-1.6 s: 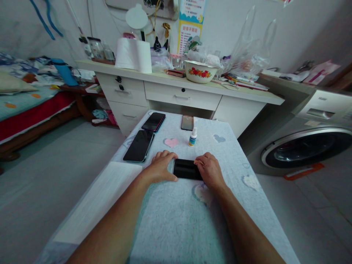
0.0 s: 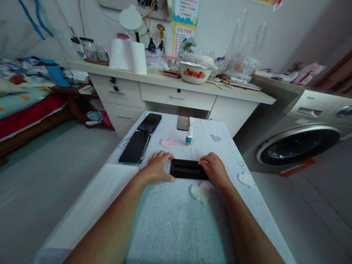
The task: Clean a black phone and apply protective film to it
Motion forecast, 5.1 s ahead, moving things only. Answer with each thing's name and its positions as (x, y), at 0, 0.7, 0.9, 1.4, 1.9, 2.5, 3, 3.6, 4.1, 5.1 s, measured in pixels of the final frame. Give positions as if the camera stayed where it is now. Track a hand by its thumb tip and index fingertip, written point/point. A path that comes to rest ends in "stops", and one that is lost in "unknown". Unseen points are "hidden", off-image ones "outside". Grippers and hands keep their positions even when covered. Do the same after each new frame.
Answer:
small orange cleaning cloth: (202, 162) (211, 170) (211, 175) (210, 162) (204, 163) (212, 168) (212, 177) (201, 177) (209, 173) (206, 177)
right hand: (201, 162)/(199, 163) (211, 172)/(209, 172) (212, 176)/(211, 176) (210, 162)/(208, 162) (204, 163)/(202, 164) (212, 169)/(211, 169) (213, 179)/(211, 180) (203, 179)/(200, 181) (209, 174)/(207, 175) (206, 179)/(204, 180)

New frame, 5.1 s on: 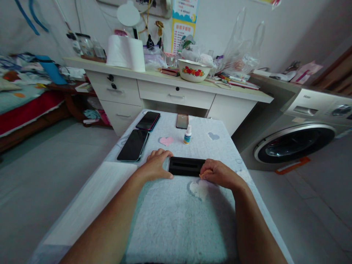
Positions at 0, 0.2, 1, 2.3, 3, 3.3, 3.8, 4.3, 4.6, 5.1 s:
small orange cleaning cloth: (204, 174) (202, 170) (200, 164) (198, 163) (210, 167) (214, 162) (217, 158) (220, 157) (217, 159) (206, 158)
right hand: (204, 176)/(202, 177) (203, 171)/(201, 172) (199, 165)/(197, 167) (198, 163)/(196, 165) (208, 156)/(207, 157) (212, 152)/(214, 152) (215, 151)/(218, 151) (220, 147)/(221, 148) (217, 151)/(217, 152) (203, 159)/(202, 160)

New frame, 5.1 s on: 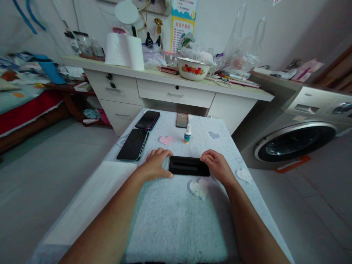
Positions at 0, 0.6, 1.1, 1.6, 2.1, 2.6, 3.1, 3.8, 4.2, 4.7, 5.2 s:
small orange cleaning cloth: (206, 157) (201, 157) (203, 158) (202, 160) (204, 161) (203, 160) (201, 161) (202, 161) (201, 158) (200, 161) (202, 162)
right hand: (203, 158)/(202, 159) (201, 157)/(197, 154) (202, 157)/(201, 159) (203, 158)/(201, 159) (202, 162)/(201, 161) (202, 161)/(202, 162) (204, 162)/(200, 163) (202, 162)/(199, 162) (200, 158)/(200, 159) (203, 160)/(200, 164) (204, 163)/(201, 164)

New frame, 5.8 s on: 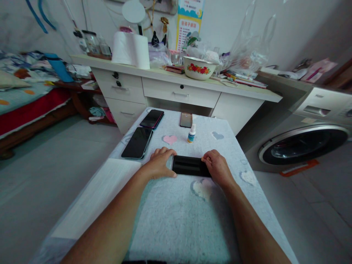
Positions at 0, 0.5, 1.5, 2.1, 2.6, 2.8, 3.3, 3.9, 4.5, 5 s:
small orange cleaning cloth: (205, 159) (201, 166) (202, 157) (208, 159) (197, 157) (191, 157) (196, 156) (199, 170) (200, 156) (196, 171)
right hand: (205, 159)/(203, 160) (202, 166)/(199, 168) (202, 156)/(200, 159) (207, 158)/(205, 160) (197, 157)/(196, 159) (191, 155)/(190, 158) (196, 156)/(195, 158) (198, 170)/(197, 172) (199, 156)/(198, 157) (195, 171)/(194, 173)

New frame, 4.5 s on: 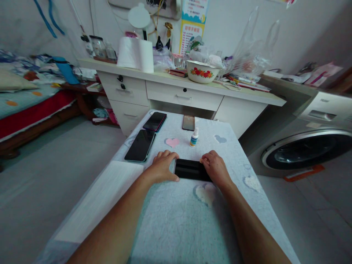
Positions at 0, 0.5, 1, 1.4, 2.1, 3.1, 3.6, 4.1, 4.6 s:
small orange cleaning cloth: (203, 160) (199, 175) (206, 163) (207, 164) (205, 175) (203, 177) (211, 163) (210, 168) (209, 179)
right hand: (203, 160)/(201, 161) (198, 176)/(197, 178) (206, 164)/(204, 164) (207, 165)/(205, 166) (206, 176)/(203, 178) (204, 177)/(201, 178) (210, 163)/(208, 164) (210, 169)/(209, 169) (210, 181)/(207, 183)

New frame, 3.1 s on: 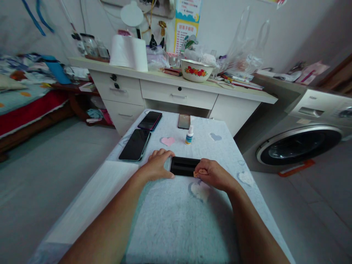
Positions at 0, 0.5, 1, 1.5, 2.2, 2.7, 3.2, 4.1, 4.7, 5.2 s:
small orange cleaning cloth: (197, 174) (206, 160) (205, 165) (203, 175) (210, 160) (208, 173) (206, 172) (214, 178) (208, 177) (204, 178)
right hand: (198, 174)/(195, 175) (205, 161)/(203, 161) (205, 166)/(203, 166) (204, 178)/(201, 179) (209, 160)/(207, 161) (209, 174)/(208, 175) (207, 172)/(206, 173) (214, 181)/(214, 181) (209, 181)/(207, 182) (205, 179)/(202, 180)

